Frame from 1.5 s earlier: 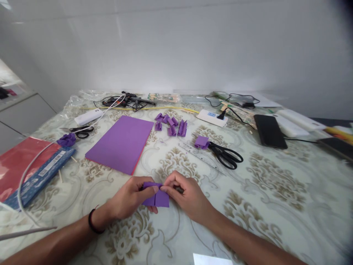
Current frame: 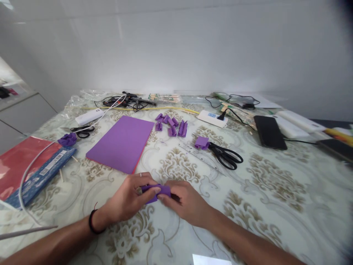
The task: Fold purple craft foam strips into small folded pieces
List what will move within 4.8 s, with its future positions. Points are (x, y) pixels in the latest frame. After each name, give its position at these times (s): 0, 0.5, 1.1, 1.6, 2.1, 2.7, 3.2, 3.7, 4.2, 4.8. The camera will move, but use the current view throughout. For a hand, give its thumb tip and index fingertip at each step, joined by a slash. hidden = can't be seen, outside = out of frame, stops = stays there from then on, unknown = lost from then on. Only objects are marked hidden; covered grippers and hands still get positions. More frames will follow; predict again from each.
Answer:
small folded purple foam piece: (156, 191) (157, 191) (159, 197) (157, 192) (159, 188) (159, 195) (157, 204) (159, 201) (162, 201) (159, 197)
left hand: (159, 188)/(158, 196) (161, 192)/(164, 196) (161, 199)/(170, 196) (160, 192)/(164, 193) (156, 184)/(155, 178) (157, 189)/(153, 195) (159, 195)/(154, 201) (158, 191)/(154, 199) (159, 191)/(155, 199) (156, 186)/(145, 193)
right hand: (159, 195)/(171, 206) (160, 193)/(173, 204) (159, 196)/(171, 207) (159, 195)/(170, 205) (160, 190)/(173, 198) (159, 193)/(174, 201) (160, 198)/(178, 206) (159, 193)/(168, 201) (163, 196)/(166, 198) (161, 192)/(172, 195)

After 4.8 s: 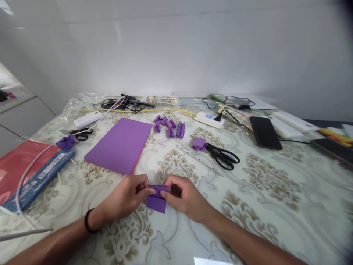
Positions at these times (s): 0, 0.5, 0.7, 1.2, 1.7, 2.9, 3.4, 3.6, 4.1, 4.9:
small folded purple foam piece: (157, 198) (154, 191) (156, 185) (153, 189) (156, 198) (153, 204) (149, 193) (150, 190) (156, 194) (156, 190)
left hand: (154, 188)/(143, 195) (152, 178)/(145, 188) (153, 181)/(148, 188) (154, 186)/(150, 193) (156, 195)/(149, 203) (154, 196)/(150, 205) (155, 190)/(142, 198) (156, 189)/(147, 197) (158, 192)/(151, 202) (155, 191)/(148, 202)
right hand: (159, 193)/(170, 196) (159, 186)/(168, 189) (160, 185)/(167, 187) (157, 196)/(165, 201) (159, 193)/(162, 197) (158, 198)/(165, 203) (159, 194)/(165, 198) (159, 191)/(167, 196) (160, 189)/(171, 196) (160, 184)/(168, 193)

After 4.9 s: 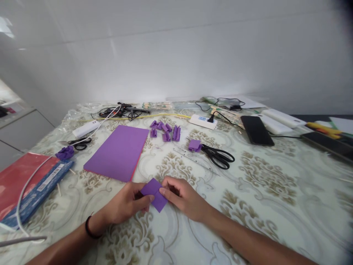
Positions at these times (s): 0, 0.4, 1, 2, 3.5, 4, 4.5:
small folded purple foam piece: (155, 194) (154, 186) (154, 187) (158, 194) (158, 188) (158, 204) (156, 202)
left hand: (154, 196)/(147, 208) (153, 189)/(150, 199) (154, 191)/(148, 203) (152, 193)/(144, 206) (152, 188)/(148, 180) (156, 196)/(145, 206) (153, 193)/(137, 202)
right hand: (158, 188)/(167, 196) (157, 192)/(164, 202) (158, 189)/(168, 199) (157, 193)/(168, 203) (158, 187)/(162, 187) (157, 199)/(163, 200) (159, 199)/(170, 196)

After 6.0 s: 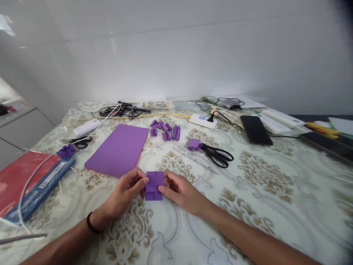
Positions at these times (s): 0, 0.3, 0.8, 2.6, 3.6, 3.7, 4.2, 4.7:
small folded purple foam piece: (154, 185) (156, 185) (157, 187) (156, 196) (157, 205) (157, 206) (152, 191) (154, 194)
left hand: (148, 178)/(146, 185) (152, 182)/(148, 184) (158, 193)/(161, 194) (155, 196)/(148, 199) (158, 199)/(159, 205) (159, 199)/(157, 207) (152, 185)/(152, 191) (155, 191)/(154, 192)
right hand: (157, 188)/(159, 186) (156, 191)/(164, 193) (158, 196)/(162, 198) (159, 192)/(166, 195) (162, 200)/(165, 202) (163, 201)/(166, 201) (160, 190)/(164, 190) (158, 192)/(164, 197)

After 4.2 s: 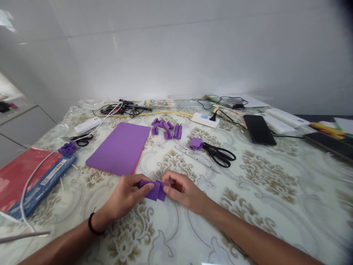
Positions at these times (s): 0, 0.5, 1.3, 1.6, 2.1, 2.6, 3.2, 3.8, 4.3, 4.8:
small folded purple foam piece: (153, 190) (155, 192) (156, 195) (156, 196) (156, 197) (155, 192) (158, 203) (152, 194) (159, 195) (159, 202)
left hand: (153, 183)/(153, 190) (156, 189)/(155, 190) (159, 191)/(160, 193) (158, 190)/(161, 193) (157, 190)/(159, 193) (156, 187)/(150, 195) (158, 199)/(153, 207) (154, 189)/(148, 198) (158, 198)/(151, 202) (158, 189)/(156, 198)
right hand: (161, 189)/(165, 189) (159, 190)/(165, 196) (159, 190)/(166, 200) (160, 191)/(168, 201) (159, 192)/(167, 202) (160, 195)/(170, 200) (163, 199)/(166, 200) (164, 191)/(171, 192) (157, 187)/(166, 196) (156, 194)/(165, 198)

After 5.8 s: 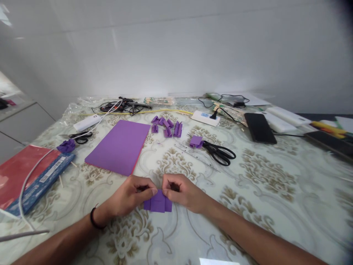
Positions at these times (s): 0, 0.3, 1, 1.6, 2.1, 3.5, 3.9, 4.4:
small folded purple foam piece: (158, 201) (158, 195) (160, 194) (157, 197) (157, 197) (156, 183) (155, 184) (154, 182)
left hand: (156, 190)/(154, 199) (154, 185)/(150, 193) (158, 185)/(157, 189) (154, 191)/(153, 192) (152, 190)/(149, 191) (152, 179)/(152, 170) (150, 177)/(153, 179) (154, 193)/(158, 180)
right hand: (161, 193)/(169, 196) (158, 187)/(163, 190) (159, 187)/(162, 189) (161, 192)/(164, 192) (162, 192)/(166, 191) (160, 185)/(155, 181) (161, 193)/(154, 182) (159, 184)/(158, 182)

